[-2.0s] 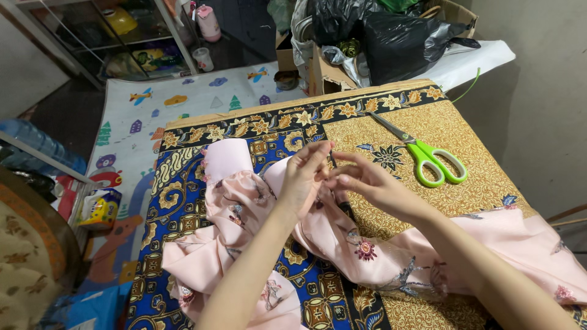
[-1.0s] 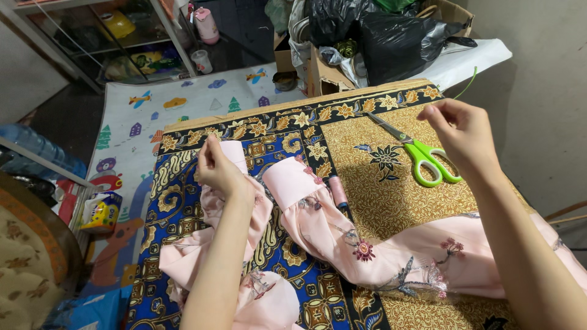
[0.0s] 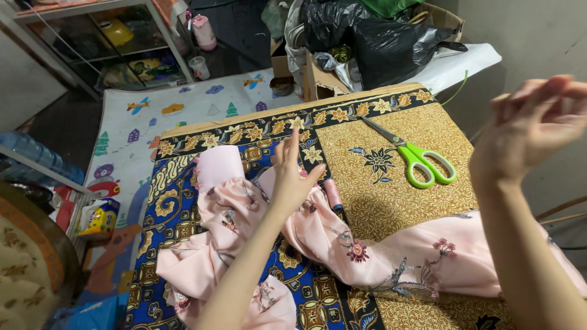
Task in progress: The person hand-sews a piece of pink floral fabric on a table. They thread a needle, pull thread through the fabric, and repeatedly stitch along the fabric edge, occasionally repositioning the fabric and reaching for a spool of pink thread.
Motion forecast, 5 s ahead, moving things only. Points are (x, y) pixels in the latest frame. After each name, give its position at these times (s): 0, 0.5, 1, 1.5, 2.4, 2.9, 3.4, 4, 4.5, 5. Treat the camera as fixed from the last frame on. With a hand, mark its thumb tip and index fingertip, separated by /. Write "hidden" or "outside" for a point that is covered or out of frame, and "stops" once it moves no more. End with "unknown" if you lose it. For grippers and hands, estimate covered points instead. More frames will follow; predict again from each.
spool of pink thread: (333, 194) (333, 194) (334, 177) (283, 136) (336, 150) (333, 171) (337, 172) (317, 159) stops
left hand: (322, 167)/(296, 131) (341, 202)/(320, 192) (333, 185)/(319, 186) (280, 143)/(273, 134) (323, 160)/(327, 154) (325, 159)/(329, 152) (327, 162)/(335, 155) (312, 155)/(308, 139) (306, 156)/(307, 143) (311, 157)/(310, 142)
right hand: (554, 89)/(539, 99) (365, 176)/(361, 169) (351, 186)/(357, 181) (367, 172)/(369, 171) (359, 147)/(354, 142) (345, 167)/(343, 170) (345, 171)/(343, 175) (345, 164)/(342, 161) (338, 177)/(338, 175) (339, 179)/(340, 177)

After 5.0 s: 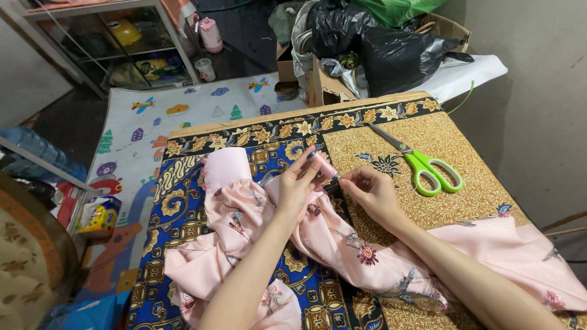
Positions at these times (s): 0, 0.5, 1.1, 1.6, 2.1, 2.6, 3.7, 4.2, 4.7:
spool of pink thread: (325, 166) (326, 164) (330, 167) (328, 166) (331, 167) (325, 162) (319, 158) (234, 128) (225, 123)
left hand: (316, 161)/(315, 146) (326, 169)/(314, 143) (329, 174)/(322, 149) (328, 171)/(320, 148) (330, 172)/(325, 149) (323, 167)/(315, 146) (321, 161)/(309, 145) (237, 131)/(230, 138) (228, 124)/(221, 128)
right hand: (343, 184)/(344, 182) (344, 182)/(344, 181) (344, 182)/(346, 182) (343, 182)/(344, 179) (345, 183)/(346, 181) (346, 178)/(347, 183) (351, 172)/(350, 177) (365, 160)/(363, 164) (381, 153)/(378, 159)

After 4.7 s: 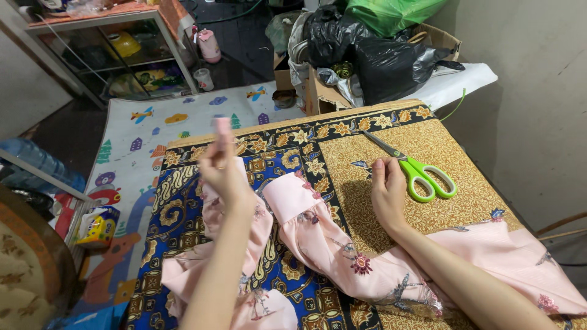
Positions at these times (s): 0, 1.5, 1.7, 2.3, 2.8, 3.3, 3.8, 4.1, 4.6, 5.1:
pink floral fabric sleeve: (373, 271) (373, 271) (370, 276) (374, 253) (378, 240) (377, 250) (379, 251) (378, 257) stops
spool of pink thread: (223, 133) (347, 174) stops
left hand: (226, 134)/(219, 138) (301, 185)/(290, 181) (289, 185)/(287, 183) (281, 174)/(283, 165) (284, 225)/(282, 191) (279, 224)/(287, 219) (282, 224)/(287, 218) (277, 222)/(258, 209) (329, 241)/(325, 225) (312, 238)/(317, 224)
right hand: (378, 160)/(374, 166) (348, 182)/(356, 174) (345, 182)/(349, 173) (333, 209)/(340, 201) (368, 190)/(362, 181) (369, 210)/(357, 209) (365, 210)/(365, 222) (362, 213)/(358, 216) (359, 208)/(357, 212) (356, 223)/(346, 215)

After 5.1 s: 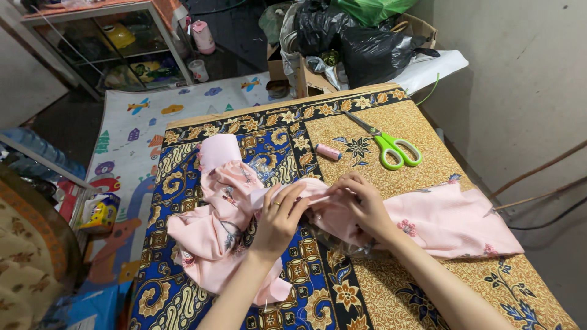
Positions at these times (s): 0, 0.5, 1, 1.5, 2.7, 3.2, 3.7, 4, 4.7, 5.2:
left hand: (301, 209)/(305, 197) (303, 209)/(304, 187) (299, 213)/(303, 186) (303, 218)/(307, 197) (317, 212)/(313, 205) (318, 205)/(313, 200) stops
right hand: (341, 197)/(331, 190) (333, 218)/(327, 204) (329, 227)/(321, 211) (338, 202)/(335, 188) (367, 198)/(370, 195) (352, 165)/(356, 157) (349, 157)/(350, 152) (351, 158)/(347, 153) (354, 156)/(350, 153) (361, 160)/(346, 150)

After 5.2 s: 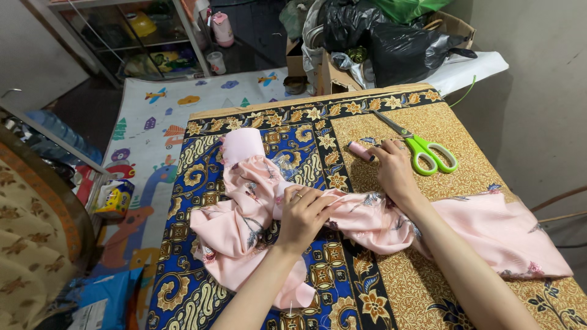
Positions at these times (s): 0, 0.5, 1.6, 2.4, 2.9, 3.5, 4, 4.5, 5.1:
pink floral fabric sleeve: (385, 225) (386, 224) (392, 223) (396, 224) (390, 230) (395, 224) (398, 224) stops
sewing needle with thread: hidden hidden (380, 138) (358, 171) (346, 189) (341, 189) (341, 189) (338, 197) (334, 200)
left hand: (336, 205)/(332, 202) (337, 205)/(332, 202) (334, 204)/(333, 198) (338, 205)/(333, 200) (322, 196)/(321, 189) (327, 200)/(322, 199) (331, 200)/(327, 192) stops
right hand: (383, 162)/(368, 151) (375, 158)/(370, 154) (391, 146)/(383, 141) (554, 144)/(547, 140) (350, 193)/(353, 191) (349, 193)/(350, 188) (351, 198)/(352, 192) (349, 205)/(349, 197) (342, 213)/(341, 202)

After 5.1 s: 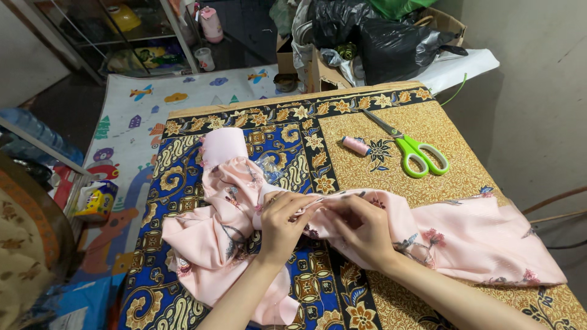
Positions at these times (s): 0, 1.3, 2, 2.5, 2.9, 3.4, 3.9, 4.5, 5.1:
pink floral fabric sleeve: (393, 229) (394, 230) (394, 230) (394, 231) (394, 231) (393, 232) (385, 239) (385, 233) (385, 233)
sewing needle with thread: (322, 203) (321, 207) (320, 204) (322, 206) (323, 201) (324, 203) (342, 200) (498, 134) hidden
left hand: (318, 206)/(315, 199) (316, 210)/(316, 202) (316, 206)/(312, 200) (320, 209)/(315, 204) (321, 212)/(318, 207) (321, 216)/(319, 211) (322, 222)/(319, 215) (322, 219)/(318, 213) (318, 218)/(316, 212)
right hand: (330, 216)/(329, 204) (330, 219)/(330, 212) (328, 225)/(326, 209) (329, 220)/(335, 207) (332, 204)/(323, 198) (333, 212)/(329, 202) (356, 184)/(355, 188) (541, 106)/(537, 108) (525, 102)/(518, 105)

